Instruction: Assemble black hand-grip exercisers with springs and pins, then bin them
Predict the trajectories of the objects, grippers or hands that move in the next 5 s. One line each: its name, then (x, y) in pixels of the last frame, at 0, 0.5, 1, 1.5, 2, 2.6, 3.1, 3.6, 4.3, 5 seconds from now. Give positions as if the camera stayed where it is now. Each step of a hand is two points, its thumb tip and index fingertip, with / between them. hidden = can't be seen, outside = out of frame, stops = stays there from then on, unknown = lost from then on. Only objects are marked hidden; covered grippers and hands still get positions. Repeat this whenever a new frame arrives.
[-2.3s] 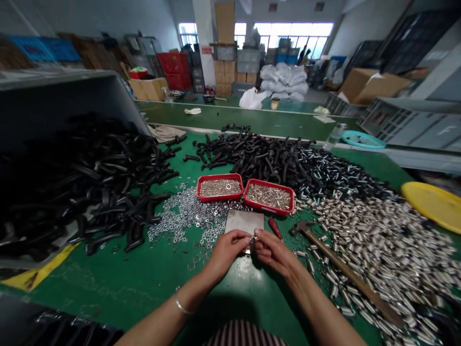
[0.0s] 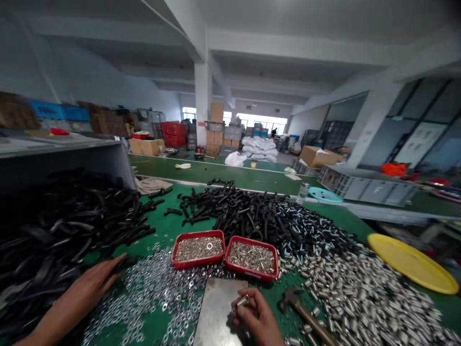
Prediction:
silver cylindrical spring assembly: (241, 302) (252, 313) (242, 337) (217, 279) (218, 288) (225, 286) (221, 286) (223, 289) (218, 286) (221, 292)
black plastic grip handle: hidden hidden outside (223, 311) (225, 314) (230, 327) (228, 327) (227, 329) (226, 324) (225, 342)
red-handled awl: (261, 303) (261, 303) (261, 303) (251, 301) (239, 299) (252, 303) (265, 303) stops
small black adjustment screw: hidden hidden hidden hidden hidden hidden hidden (302, 243) (235, 289) (237, 313)
right hand: (242, 306)/(242, 296) (255, 314)/(254, 307) (246, 342)/(239, 337) (253, 289)/(253, 292) (236, 301)/(236, 297) (232, 319)/(232, 311) (291, 269)/(287, 268) (299, 244)/(301, 241) (232, 297)/(234, 288) (240, 323)/(233, 317)

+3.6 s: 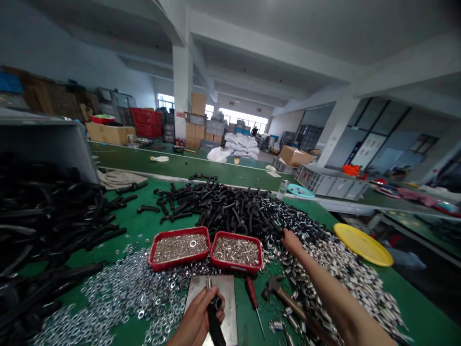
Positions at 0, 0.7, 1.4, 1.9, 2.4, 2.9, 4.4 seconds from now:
silver cylindrical spring assembly: (209, 284) (204, 282) (208, 289) (207, 296) (203, 307) (205, 306) (221, 291)
black plastic grip handle: (215, 323) (213, 319) (213, 336) outside outside (219, 339) (196, 310)
small black adjustment screw: (283, 234) (223, 283) (225, 305) (219, 310) (213, 327) (217, 329) (214, 316)
left hand: (218, 285)/(218, 295) (214, 286)/(218, 283) (219, 291)/(220, 294) (217, 301)/(214, 307) (213, 314)/(209, 323) (216, 301)/(216, 308) (227, 248)/(231, 252)
right hand: (280, 234)/(282, 231) (220, 291)/(222, 282) (229, 315)/(221, 311) (228, 306)/outside (220, 324)/outside (225, 316)/(224, 343) (289, 306)/(284, 300)

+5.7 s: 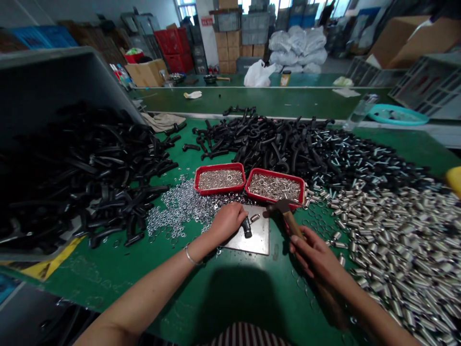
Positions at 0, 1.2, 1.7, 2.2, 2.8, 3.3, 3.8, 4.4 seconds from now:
silver cylindrical spring assembly: (254, 218) (262, 212) (262, 213) (263, 213) (245, 217) (254, 224) (258, 228) hidden
black plastic grip handle: (242, 227) (243, 236) (243, 237) (244, 238) (239, 251) (251, 264) (251, 268) (239, 260)
wooden-handled hammer: (303, 244) (291, 253) stops
curved black grip handle with hooked end: hidden hidden hidden (189, 155) (180, 200) (228, 251) (233, 248) (227, 242)
left hand: (247, 212)/(242, 217) (241, 223)/(240, 204) (206, 158)/(215, 157) (191, 162)/(193, 158) (172, 188)/(179, 185) (238, 225)/(246, 231) (244, 231)/(249, 230) (248, 240)/(241, 229)
right hand: (293, 236)/(291, 235) (252, 216)/(246, 219) unknown

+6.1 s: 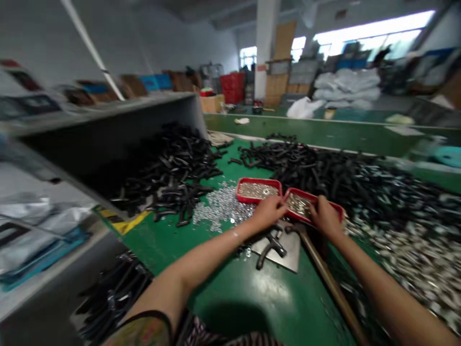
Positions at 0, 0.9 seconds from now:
left hand: (269, 205)/(268, 215) (270, 233)/(271, 236)

